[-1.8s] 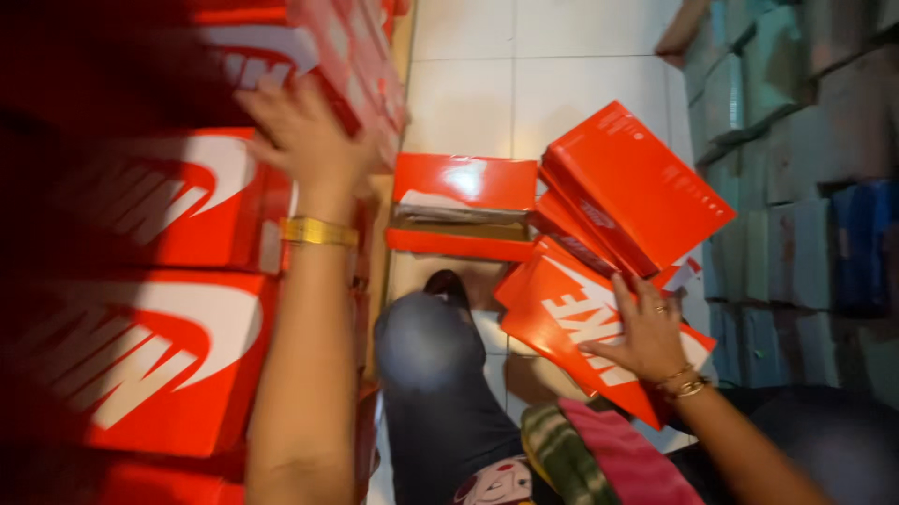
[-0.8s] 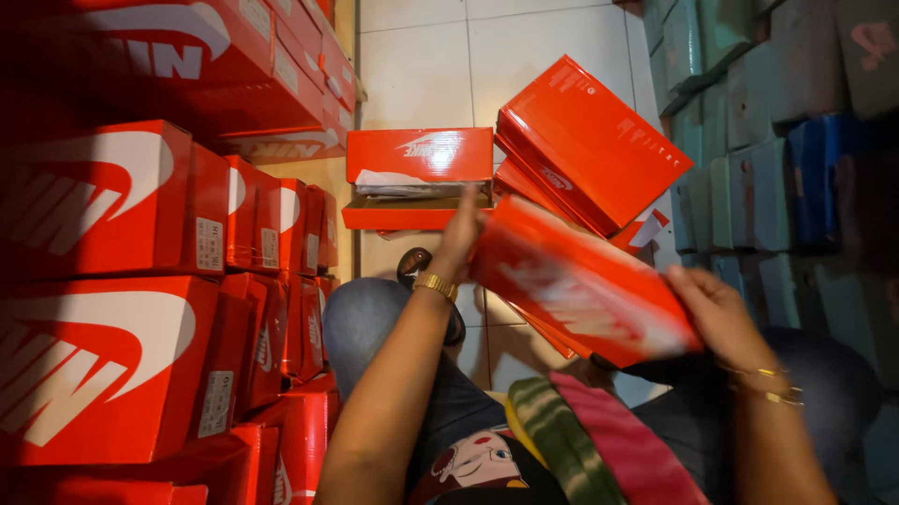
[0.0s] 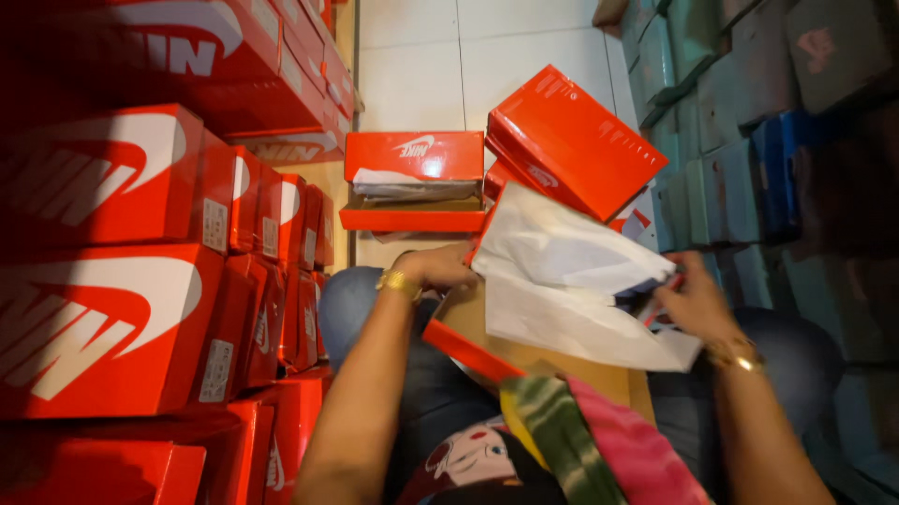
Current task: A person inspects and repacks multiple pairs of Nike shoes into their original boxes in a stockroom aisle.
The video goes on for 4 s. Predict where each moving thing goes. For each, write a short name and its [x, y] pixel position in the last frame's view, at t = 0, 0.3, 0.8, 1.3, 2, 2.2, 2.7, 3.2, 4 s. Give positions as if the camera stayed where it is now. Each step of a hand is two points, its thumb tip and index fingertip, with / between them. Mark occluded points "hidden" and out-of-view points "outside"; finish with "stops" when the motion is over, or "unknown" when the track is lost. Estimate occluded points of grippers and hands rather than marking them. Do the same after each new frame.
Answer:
red Nike shoebox: [562, 309] [620, 187] [571, 162] [590, 181] [581, 242] stops
white tissue paper sheet: [583, 320] [583, 320] [583, 320] [583, 320] [602, 185] [588, 234] [566, 309] [557, 310] [557, 310]
white tissue paper sheet: [569, 245] [569, 245] [569, 245] [569, 245] [569, 245] [569, 245] [569, 245] [583, 171] [596, 105]
left hand: [470, 293]/[493, 284] [501, 103]/[486, 105] [493, 101]/[494, 127] [563, 62]/[540, 99] [557, 214]/[540, 188] [541, 271]/[524, 270] [512, 413]/[501, 410] [522, 208]/[492, 158] [509, 255]/[502, 204]
right hand: [662, 304]/[665, 273] [768, 168]/[771, 153] [757, 133]/[701, 154] [708, 156]/[676, 165] [744, 145]/[721, 126] [630, 276]/[637, 252] [770, 231]/[755, 225] [625, 194]/[626, 208] [604, 119]/[620, 141]

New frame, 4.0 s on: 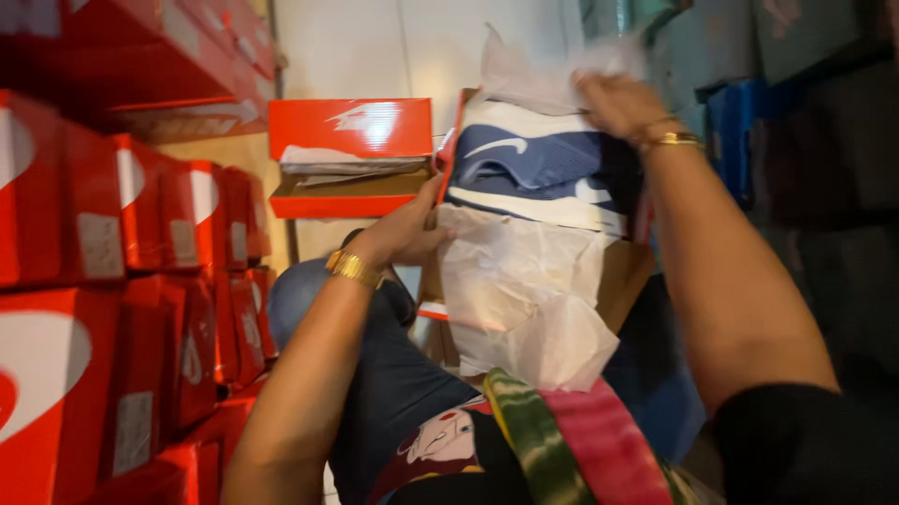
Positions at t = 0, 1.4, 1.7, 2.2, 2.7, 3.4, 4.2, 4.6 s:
red Nike shoebox: [541, 224] [537, 208] [552, 244] stops
navy Nike sneaker: [541, 147] [675, 23] [558, 216] [532, 232] [548, 196] [497, 113] [493, 44] [521, 98]
gray cloth: hidden hidden hidden [786, 133] [760, 152] [531, 232] [546, 159] [643, 147]
white tissue paper sheet: [555, 73] [618, 92] stops
left hand: [463, 243]/[452, 183] [444, 198]/[461, 149] [447, 174]/[449, 158] [537, 261]/[499, 235] [530, 213]/[519, 216] [499, 144]/[486, 163] [488, 90]/[510, 95] [598, 201]/[602, 172]
right hand: [560, 84]/[576, 105] [774, 55]/[791, 56] [573, 175]/[555, 160] [749, 155]/[845, 117] [771, 151]/[781, 148] [548, 275]/[542, 229] [565, 215]/[560, 151] [630, 170]/[642, 136]

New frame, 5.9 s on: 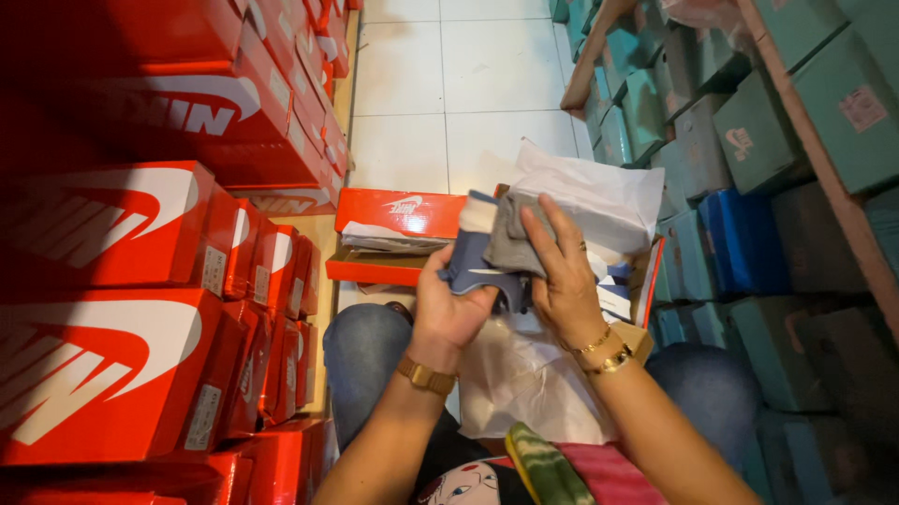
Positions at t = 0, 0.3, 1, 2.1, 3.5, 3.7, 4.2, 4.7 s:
navy Nike sneaker: [494, 252] [510, 270] [529, 285] [656, 168] [557, 245] [563, 236] [562, 232] [551, 232]
gray cloth: [523, 236] [600, 268] [547, 280] [694, 336] [642, 280] [629, 267] [610, 259] [602, 249]
left hand: [458, 249]/[468, 244] [439, 265]/[449, 265] [472, 259]/[488, 269] [725, 301]/[686, 294] [498, 242]/[486, 233] [493, 276]/[482, 228] [508, 276]/[517, 221] [500, 292]/[521, 228]
right hand: [551, 278]/[531, 222] [606, 301]/[603, 260] [568, 317]/[537, 274] [769, 293]/[674, 296] [615, 291]/[648, 240] [618, 290]/[642, 243] [598, 283]/[627, 223] [595, 271]/[619, 236]

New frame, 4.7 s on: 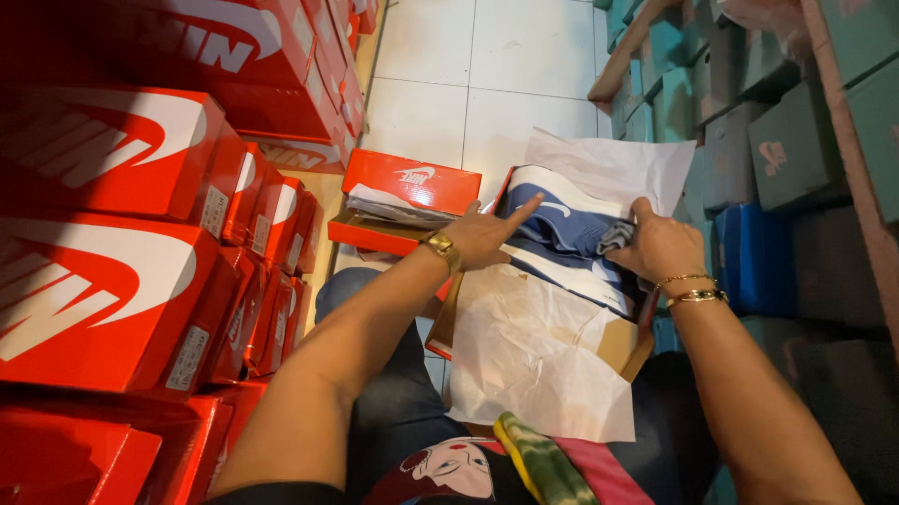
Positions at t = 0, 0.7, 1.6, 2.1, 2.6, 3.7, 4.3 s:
navy Nike sneaker: [569, 215] [561, 211] [584, 220] [562, 216] [499, 241] stops
navy Nike sneaker: [569, 274] [558, 265] [567, 275] [567, 275] [560, 274] [758, 279] [689, 421]
gray cloth: [618, 238] [605, 235] [769, 245] [761, 269] hidden hidden hidden
left hand: [507, 269]/[539, 206] [501, 247]/[501, 242] [506, 263]/[507, 247] [506, 268]/[511, 248] [520, 265]/[512, 248] [488, 250]/[526, 229] [506, 368]/[493, 345]
right hand: [606, 261]/[636, 229] [599, 261]/[627, 233] [728, 263]/[803, 235] [594, 271]/[604, 204] [520, 283]/[529, 251] [758, 300]/[787, 419] [722, 360]/[700, 331]

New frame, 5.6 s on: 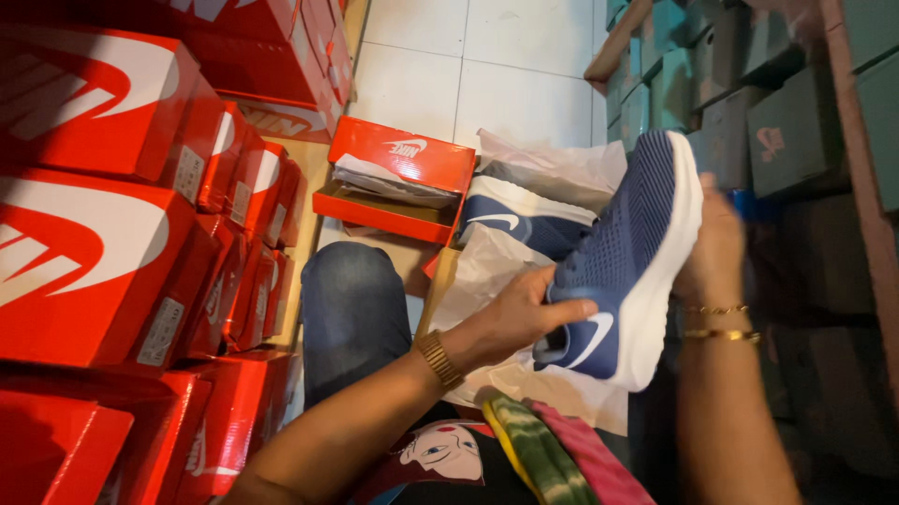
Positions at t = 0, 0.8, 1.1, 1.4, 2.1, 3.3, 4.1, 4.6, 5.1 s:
navy Nike sneaker: [625, 260] [558, 209] [543, 182] [574, 124] [565, 185] [564, 269] [436, 158] [628, 209] [658, 334]
gray cloth: hidden [594, 128] [616, 265] [574, 228] [682, 161] [671, 187] [767, 250] hidden hidden
left hand: [592, 313]/[591, 300] [536, 256]/[520, 244] [524, 238]/[504, 211] [552, 203]/[529, 172] [622, 260]/[594, 215] [508, 163]/[538, 163] [354, 93]/[394, 82] [589, 114]/[607, 115] [640, 214]/[648, 228]
right hand: [689, 194]/[689, 172] [613, 186]/[621, 154] [620, 290]/[620, 262] [587, 281]/[579, 237] [668, 215]/[687, 176] [683, 197]/[678, 179] [712, 281]/[740, 269] [637, 195]/[652, 157] [687, 269]/[690, 212]

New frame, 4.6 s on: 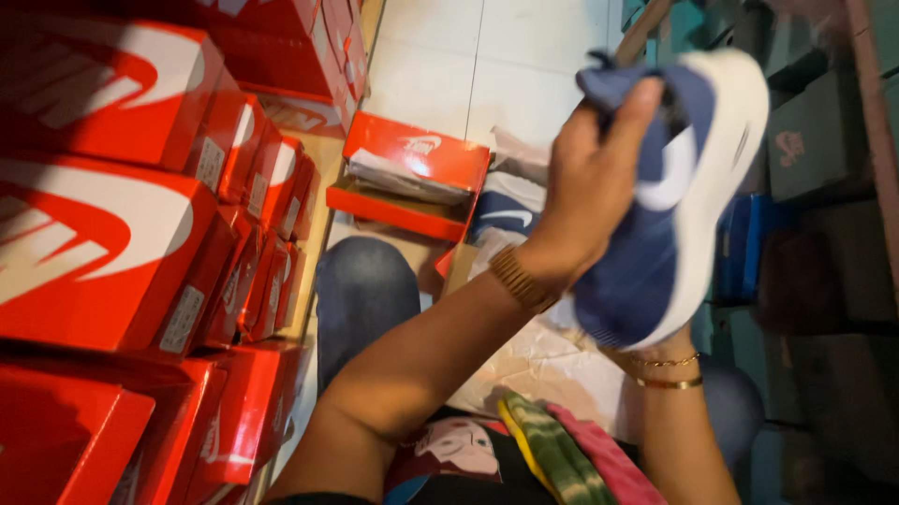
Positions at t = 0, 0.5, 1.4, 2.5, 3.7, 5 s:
navy Nike sneaker: [513, 210] [513, 210] [513, 210] [513, 210] [513, 210] [573, 217]
navy Nike sneaker: [667, 196] [683, 326] [782, 194] [597, 232] [562, 257] [569, 245]
white tissue paper sheet: [548, 351] [548, 351] [532, 356] [577, 349] stops
left hand: [636, 96]/[649, 100] [670, 205]/[677, 219] [504, 366]/[503, 358] [539, 231]/[544, 183] [548, 231]/[545, 188] [592, 237]/[584, 200]
right hand: [668, 185]/[684, 147] [715, 262]/[722, 204] [723, 264]/[809, 235] [611, 275]/[660, 229] [603, 298]/[579, 258] [616, 218]/[627, 191]

